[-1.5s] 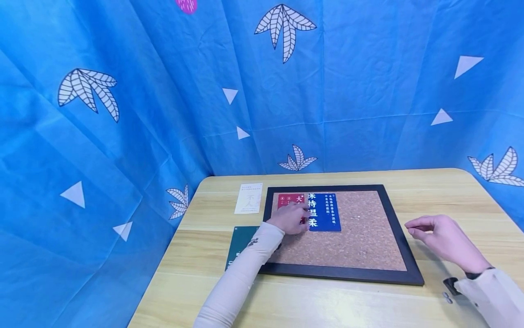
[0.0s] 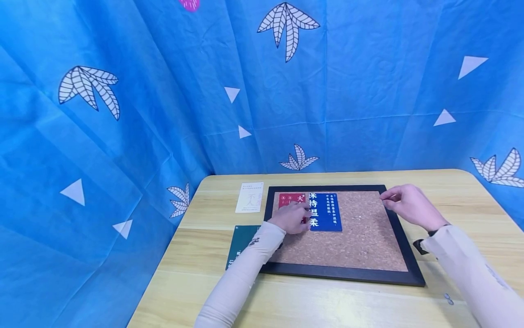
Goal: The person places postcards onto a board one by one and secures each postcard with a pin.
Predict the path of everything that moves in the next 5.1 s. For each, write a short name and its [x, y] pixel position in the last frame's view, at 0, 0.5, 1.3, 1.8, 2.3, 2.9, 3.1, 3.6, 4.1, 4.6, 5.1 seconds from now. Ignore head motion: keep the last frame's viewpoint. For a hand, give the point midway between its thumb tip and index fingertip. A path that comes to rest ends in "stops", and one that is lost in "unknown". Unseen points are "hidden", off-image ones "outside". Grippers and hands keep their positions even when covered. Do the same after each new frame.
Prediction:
small metal pin: [380, 198] [370, 193] [355, 191] [348, 191] [344, 192] [339, 193] [337, 193] [335, 193] [334, 193] hidden hidden
right hand: [379, 202] [369, 197] [355, 193] [347, 193] [344, 194] [339, 195] [337, 196] stops

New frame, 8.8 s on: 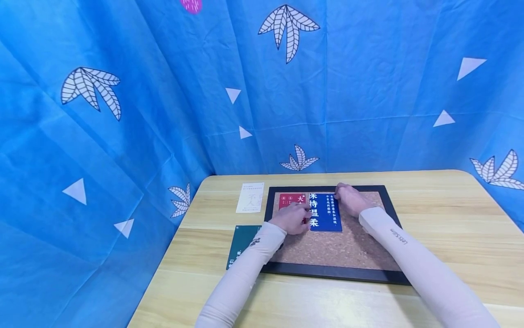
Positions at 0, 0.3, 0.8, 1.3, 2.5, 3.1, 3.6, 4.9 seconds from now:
right hand: [335, 200] [336, 199] [336, 199] [335, 199] [339, 195] [367, 197] [392, 210] [399, 226]

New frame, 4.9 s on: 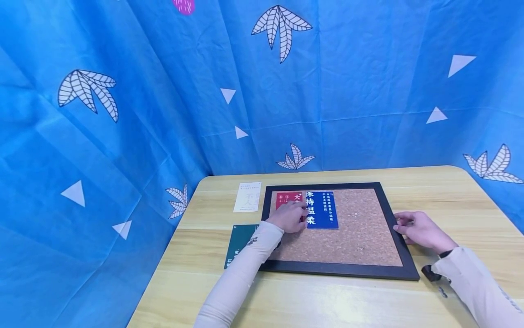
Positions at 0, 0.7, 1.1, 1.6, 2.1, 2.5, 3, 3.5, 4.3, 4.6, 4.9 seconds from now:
left hand: [306, 220] [300, 211] [276, 192] [249, 187] [237, 192] [235, 196] [240, 203] [238, 203] [233, 203] stops

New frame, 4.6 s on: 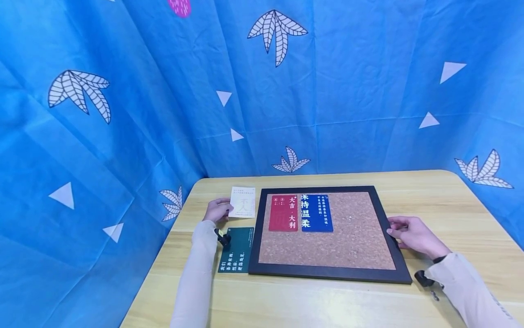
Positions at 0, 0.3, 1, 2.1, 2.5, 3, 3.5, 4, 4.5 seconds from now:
cream postcard: [242, 202] [242, 201] [244, 198] [261, 192] [270, 190] [286, 189] [301, 192] [316, 199] [328, 205]
left hand: [227, 204] [227, 204] [229, 201] [246, 194] [255, 191] [270, 190] [286, 193] [300, 198] [312, 204]

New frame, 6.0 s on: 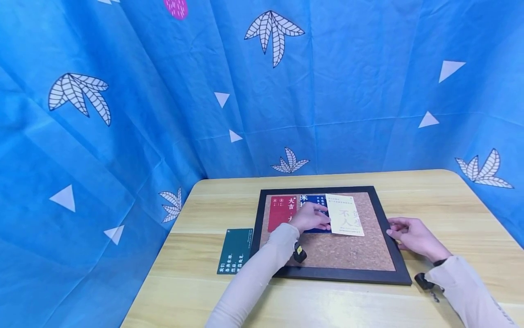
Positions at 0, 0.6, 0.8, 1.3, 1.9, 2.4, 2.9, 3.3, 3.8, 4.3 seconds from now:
left hand: [328, 216] [332, 216] [332, 215] [340, 225] [338, 231] [339, 229] [338, 225] stops

